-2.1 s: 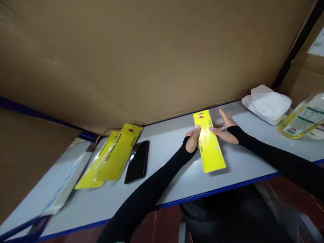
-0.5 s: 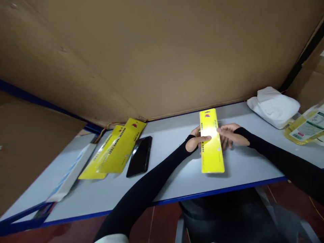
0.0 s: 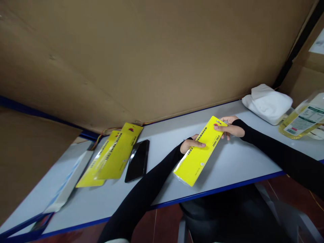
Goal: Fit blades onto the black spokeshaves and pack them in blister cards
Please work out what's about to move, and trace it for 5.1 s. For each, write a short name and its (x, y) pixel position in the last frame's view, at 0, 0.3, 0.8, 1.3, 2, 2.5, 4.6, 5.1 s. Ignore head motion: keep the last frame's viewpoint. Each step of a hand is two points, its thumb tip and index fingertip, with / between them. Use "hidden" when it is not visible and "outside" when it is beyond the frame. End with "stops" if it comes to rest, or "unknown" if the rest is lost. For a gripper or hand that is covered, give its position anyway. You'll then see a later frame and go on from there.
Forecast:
yellow backing card: (200, 151) (217, 130) (241, 103) (222, 106) (219, 110) stops
clear plastic blister: hidden (190, 169) (194, 159) (197, 158) (199, 132) (218, 134) (173, 123) (173, 123)
black spokeshave: hidden (193, 165) (196, 155) (198, 153) (205, 135) (213, 136) (217, 140) (218, 140)
left hand: (206, 146)/(211, 144) (204, 147)/(208, 144) (201, 150)/(206, 150) (202, 147)/(208, 146) (203, 125)/(204, 127) (210, 129)/(200, 127) (164, 121)/(165, 125) unknown
right hand: (211, 131)/(216, 128) (223, 113)/(230, 112) (262, 85)/(263, 89) (233, 100)/(240, 96) (204, 133)/(207, 126) (207, 124)/(205, 141) (215, 146)/(214, 139) (216, 146)/(214, 138)

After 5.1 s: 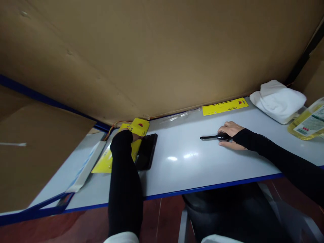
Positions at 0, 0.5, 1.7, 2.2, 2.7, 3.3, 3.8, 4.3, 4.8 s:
yellow backing card: hidden hidden (229, 134) (234, 101) (225, 106) stops
clear plastic blister: hidden hidden (204, 180) (207, 170) (206, 163) (205, 135) (192, 130) (169, 111) (180, 112)
black spokeshave: (222, 137) (224, 137) (212, 140) stops
black spokeshave: hidden hidden (202, 171) (208, 167) (208, 160) (205, 137) (213, 137) (224, 129) (223, 131)
right hand: (220, 143)/(219, 135) (218, 144)/(219, 134) (240, 104)/(244, 103) (260, 88)/(257, 85) unknown

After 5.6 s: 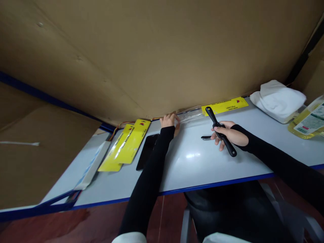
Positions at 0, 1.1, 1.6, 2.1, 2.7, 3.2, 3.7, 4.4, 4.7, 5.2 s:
yellow backing card: (133, 142) (133, 142) (129, 134) (125, 125) (208, 158) (244, 105) (224, 105) stops
clear plastic blister: hidden hidden hidden hidden (190, 191) (184, 160) (189, 140) (207, 122) (184, 110) (187, 115)
black spokeshave: (221, 131) (225, 143) (226, 142) (227, 143) (228, 145) stops
black spokeshave: hidden hidden hidden hidden hidden (189, 154) (193, 138) (211, 130) (225, 117) (231, 118)
left hand: (177, 124)/(179, 121) (159, 124)/(154, 115) unknown
right hand: (211, 128)/(213, 129) (227, 149)/(226, 142) (224, 150)/(225, 139) (222, 148)/(223, 139) (219, 132)/(227, 123) (265, 87)/(272, 88) (236, 94)/(245, 93) (208, 113)/(198, 129) (222, 108)/(217, 114) (221, 125)/(231, 123)

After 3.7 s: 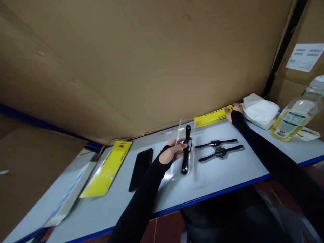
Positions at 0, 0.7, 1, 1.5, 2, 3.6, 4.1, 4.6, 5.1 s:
yellow backing card: (107, 169) (107, 169) (107, 169) (107, 169) (107, 169) hidden hidden (199, 146) (202, 148)
clear plastic blister: (183, 151) (199, 132) (177, 123) (179, 127) (181, 129) (174, 130) stops
black spokeshave: (186, 149) (203, 139) (215, 127) (221, 128) (221, 132) stops
left hand: (189, 145)/(191, 141) (211, 137)/(195, 128) (182, 128)/(179, 122) unknown
right hand: (223, 105)/(231, 104) (199, 124)/(191, 139) (212, 119)/(208, 125) (213, 134)/(221, 132) (212, 134)/(221, 134) (217, 135)/(220, 132) (216, 136)/(219, 132) (207, 122)/(213, 116) (209, 124)/(217, 119)

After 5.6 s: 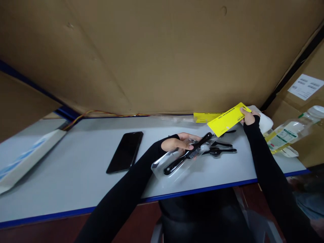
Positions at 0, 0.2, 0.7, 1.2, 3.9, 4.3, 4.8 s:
yellow backing card: (229, 119) (232, 112) (213, 118) stops
clear plastic blister: (181, 157) (178, 146) (185, 133) (199, 135) (176, 122) stops
black spokeshave: (188, 153) (183, 144) (188, 133) (200, 136) (209, 138) (209, 136) (203, 138)
left hand: (194, 148)/(203, 142) (188, 138)/(194, 129) (192, 129)/(192, 117) (209, 140)/(196, 120) unknown
right hand: (241, 106)/(243, 111) (246, 104)/(247, 109) (224, 110)/(233, 109) (198, 119)/(197, 131) (202, 145)/(203, 135) (210, 121)/(202, 128) (204, 128)/(200, 130)

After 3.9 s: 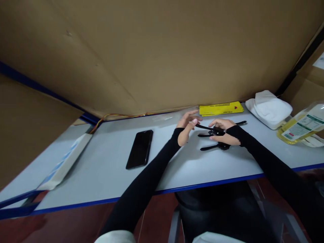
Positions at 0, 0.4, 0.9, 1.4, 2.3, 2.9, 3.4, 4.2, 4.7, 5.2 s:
black spokeshave: (217, 131) (215, 129) (209, 131) (207, 130) (206, 129) (205, 128) (206, 130) (206, 130) (206, 132) (204, 130)
right hand: (209, 138)/(210, 128) (215, 113)/(208, 121) (209, 121)/(206, 123) (209, 129)/(206, 127) (207, 129)/(210, 128) (206, 128)/(203, 124) (208, 130)/(202, 128) (213, 133)/(205, 124) (213, 135)/(203, 128) (210, 138)/(205, 136)

